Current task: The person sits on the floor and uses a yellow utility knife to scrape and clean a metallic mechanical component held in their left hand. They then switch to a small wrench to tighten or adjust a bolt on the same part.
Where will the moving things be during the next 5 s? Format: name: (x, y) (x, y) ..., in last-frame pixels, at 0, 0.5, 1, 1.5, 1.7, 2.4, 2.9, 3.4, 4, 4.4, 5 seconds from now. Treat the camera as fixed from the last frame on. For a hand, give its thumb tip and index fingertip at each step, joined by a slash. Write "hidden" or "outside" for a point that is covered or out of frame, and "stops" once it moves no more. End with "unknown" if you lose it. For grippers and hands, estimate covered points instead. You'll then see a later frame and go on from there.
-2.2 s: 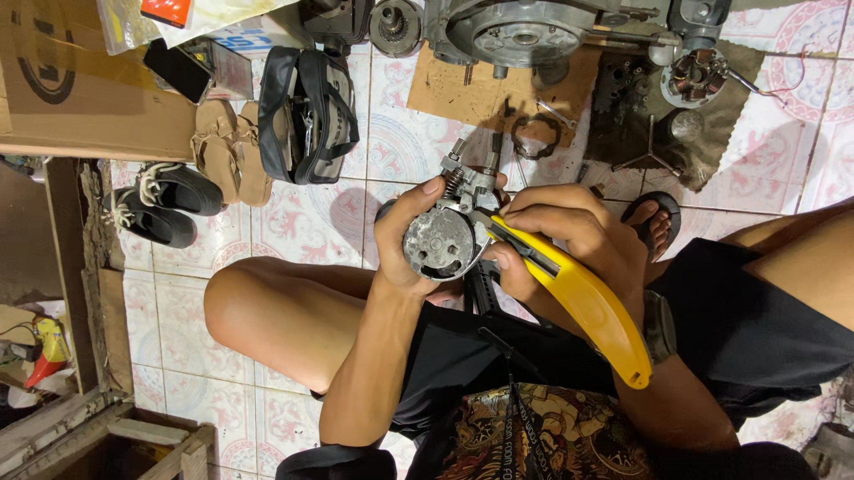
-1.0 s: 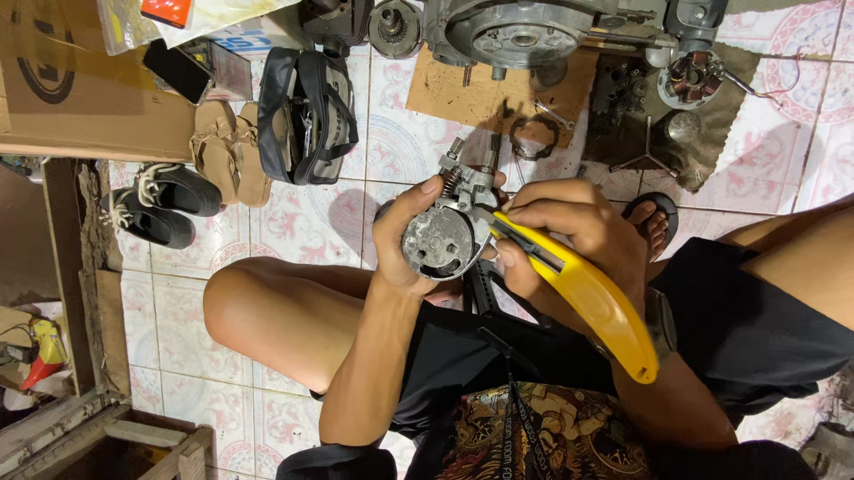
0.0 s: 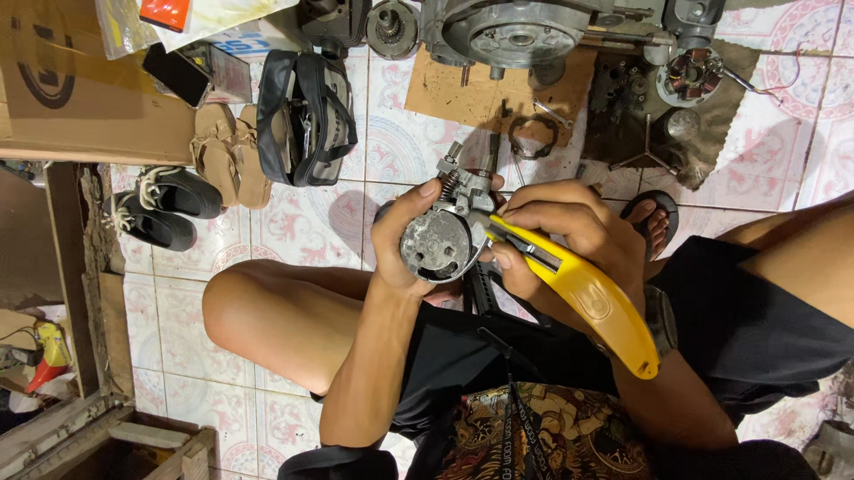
yellow utility knife: (583, 280) (582, 285) (581, 282) (590, 281) (593, 280) (600, 275) (597, 272) (606, 275) (593, 274) (590, 274) (619, 273)
left hand: (432, 186)/(484, 181) (433, 186)/(488, 181) (436, 188)/(487, 181) (433, 189)/(493, 184) stops
right hand: (497, 249)/(515, 217) (500, 247)/(516, 220) (500, 248)/(512, 219) (506, 248)/(519, 218) (509, 247)/(520, 219) (512, 245)/(522, 213) (511, 242)/(523, 211) (513, 245)/(523, 218) (510, 245)/(517, 215) (508, 247)/(514, 217) (528, 241)/(545, 210)

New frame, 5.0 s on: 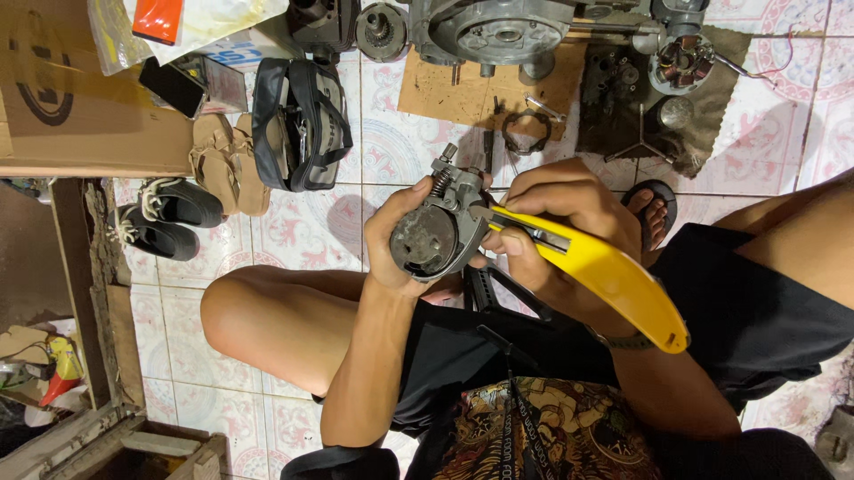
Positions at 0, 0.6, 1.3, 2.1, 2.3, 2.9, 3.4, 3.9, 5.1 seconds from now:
yellow utility knife: (596, 261) (585, 261) (578, 262) (606, 229) (609, 230) (587, 263) (569, 269) (553, 222) (551, 296)
round metal engine part with spring: (438, 225) (437, 228) (437, 227) (434, 232) (435, 232) (425, 225) (424, 220) (446, 210) (422, 224)
left hand: (425, 184)/(483, 183) (425, 187)/(476, 184) (423, 184)/(473, 188) (425, 195)/(465, 184) (426, 194)/(464, 176) (410, 188)/(441, 169) (408, 182)/(426, 178) (431, 173)/(449, 189) (399, 190)/(420, 162)
right hand: (506, 234)/(522, 203) (496, 239)/(503, 212) (492, 241)/(496, 214) (520, 230)/(515, 198) (522, 237)/(517, 210) (501, 268)/(495, 237) (473, 269)/(477, 238) (472, 248)/(489, 211) (465, 298)/(467, 255)

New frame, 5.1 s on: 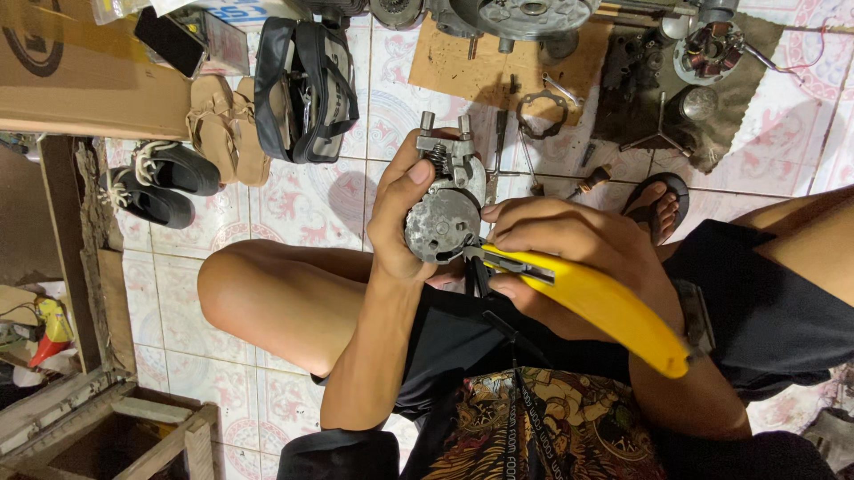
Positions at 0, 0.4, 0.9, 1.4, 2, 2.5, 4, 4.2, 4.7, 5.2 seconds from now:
yellow utility knife: (591, 292) (563, 300) (561, 308) (562, 302) (571, 281) (568, 289) (569, 282) (567, 282) (570, 277) (570, 260)
round metal engine part with spring: (446, 205) (446, 206) (447, 205) (440, 200) (452, 202) (449, 204) (458, 209) (458, 212) (462, 215) (465, 216)
left hand: (425, 167)/(448, 138) (428, 169)/(448, 150) (427, 166)/(444, 146) (420, 158)/(442, 157) (440, 158)/(457, 165) (436, 163)/(461, 150) (453, 169)/(482, 150) (456, 172)/(483, 156) (461, 175)/(492, 158) (467, 176)/(494, 162)
right hand: (494, 288)/(501, 242) (495, 292)/(491, 247) (489, 296)/(490, 253) (496, 292)/(495, 246) (496, 281)/(495, 248) (506, 275)/(488, 259) (511, 278)/(487, 257) (513, 277)/(484, 257) (513, 276)/(487, 254) (505, 280)/(492, 255)

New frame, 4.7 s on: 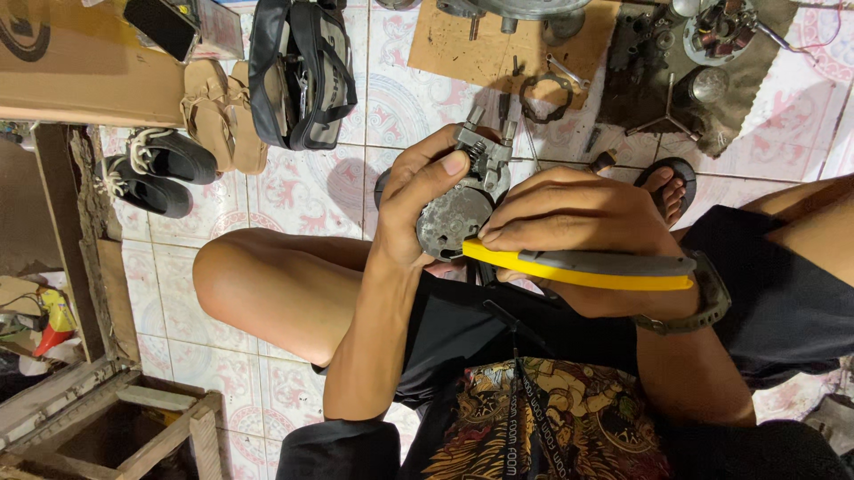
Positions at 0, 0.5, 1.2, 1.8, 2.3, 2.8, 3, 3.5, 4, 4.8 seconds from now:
yellow utility knife: (576, 269) (577, 250) (578, 256) (572, 266) (574, 241) (593, 216) (602, 214) (570, 182) (552, 105) (497, 92)
round metal engine part with spring: (462, 203) (465, 204) (462, 201) (465, 200) (459, 201) (452, 193) (445, 189) (390, 134) (358, 125) (342, 75)
left hand: (461, 161)/(494, 142) (467, 161)/(496, 146) (464, 159)/(489, 147) (468, 160)/(485, 153) (460, 158)/(485, 148) (446, 152)/(474, 132) (434, 154)/(462, 122) (412, 130)/(386, 86) (316, 97)/(334, 88) (308, 43)/(328, 47)
right hand: (516, 268)/(488, 244) (508, 272)/(494, 245) (509, 263)/(487, 234) (513, 265)/(485, 237) (510, 250)/(487, 231) (525, 244)/(503, 223) (541, 246)/(511, 215) (516, 197)/(498, 178) (519, 111)/(512, 108) (485, 85)/(488, 88)

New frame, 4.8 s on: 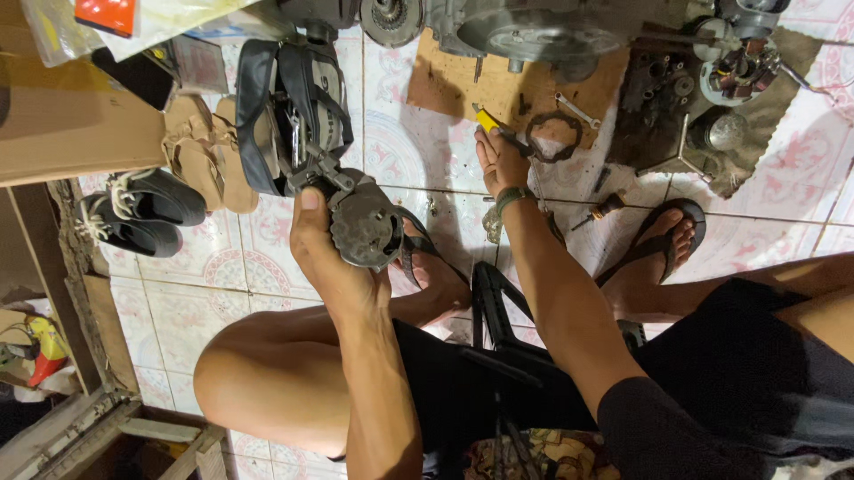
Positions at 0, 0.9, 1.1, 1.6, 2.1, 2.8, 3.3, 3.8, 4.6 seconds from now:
yellow utility knife: (502, 133) (512, 140) (517, 143) (544, 132) (608, 213) (615, 400) (600, 424) (604, 407) (467, 132)
round metal engine part with spring: (356, 216) (366, 213) (369, 217) (385, 240) (384, 260) (420, 271) (420, 288) (421, 291) (319, 232)
left hand: (317, 188)/(340, 186) (337, 190)/(353, 158) (327, 191)/(343, 151) (342, 219)/(365, 160) (339, 232)/(394, 171) (398, 234)/(467, 221) (401, 244)/(467, 245) (406, 244)/(458, 256) (285, 212)/(329, 188)
right hand: (489, 128)/(491, 128) (508, 131)/(508, 133) (519, 135)/(517, 139) (531, 108)/(534, 123) (608, 187)/(595, 185) (539, 392)/(579, 350) (511, 414)/(538, 367) (520, 398)/(551, 358) (455, 134)/(464, 118)

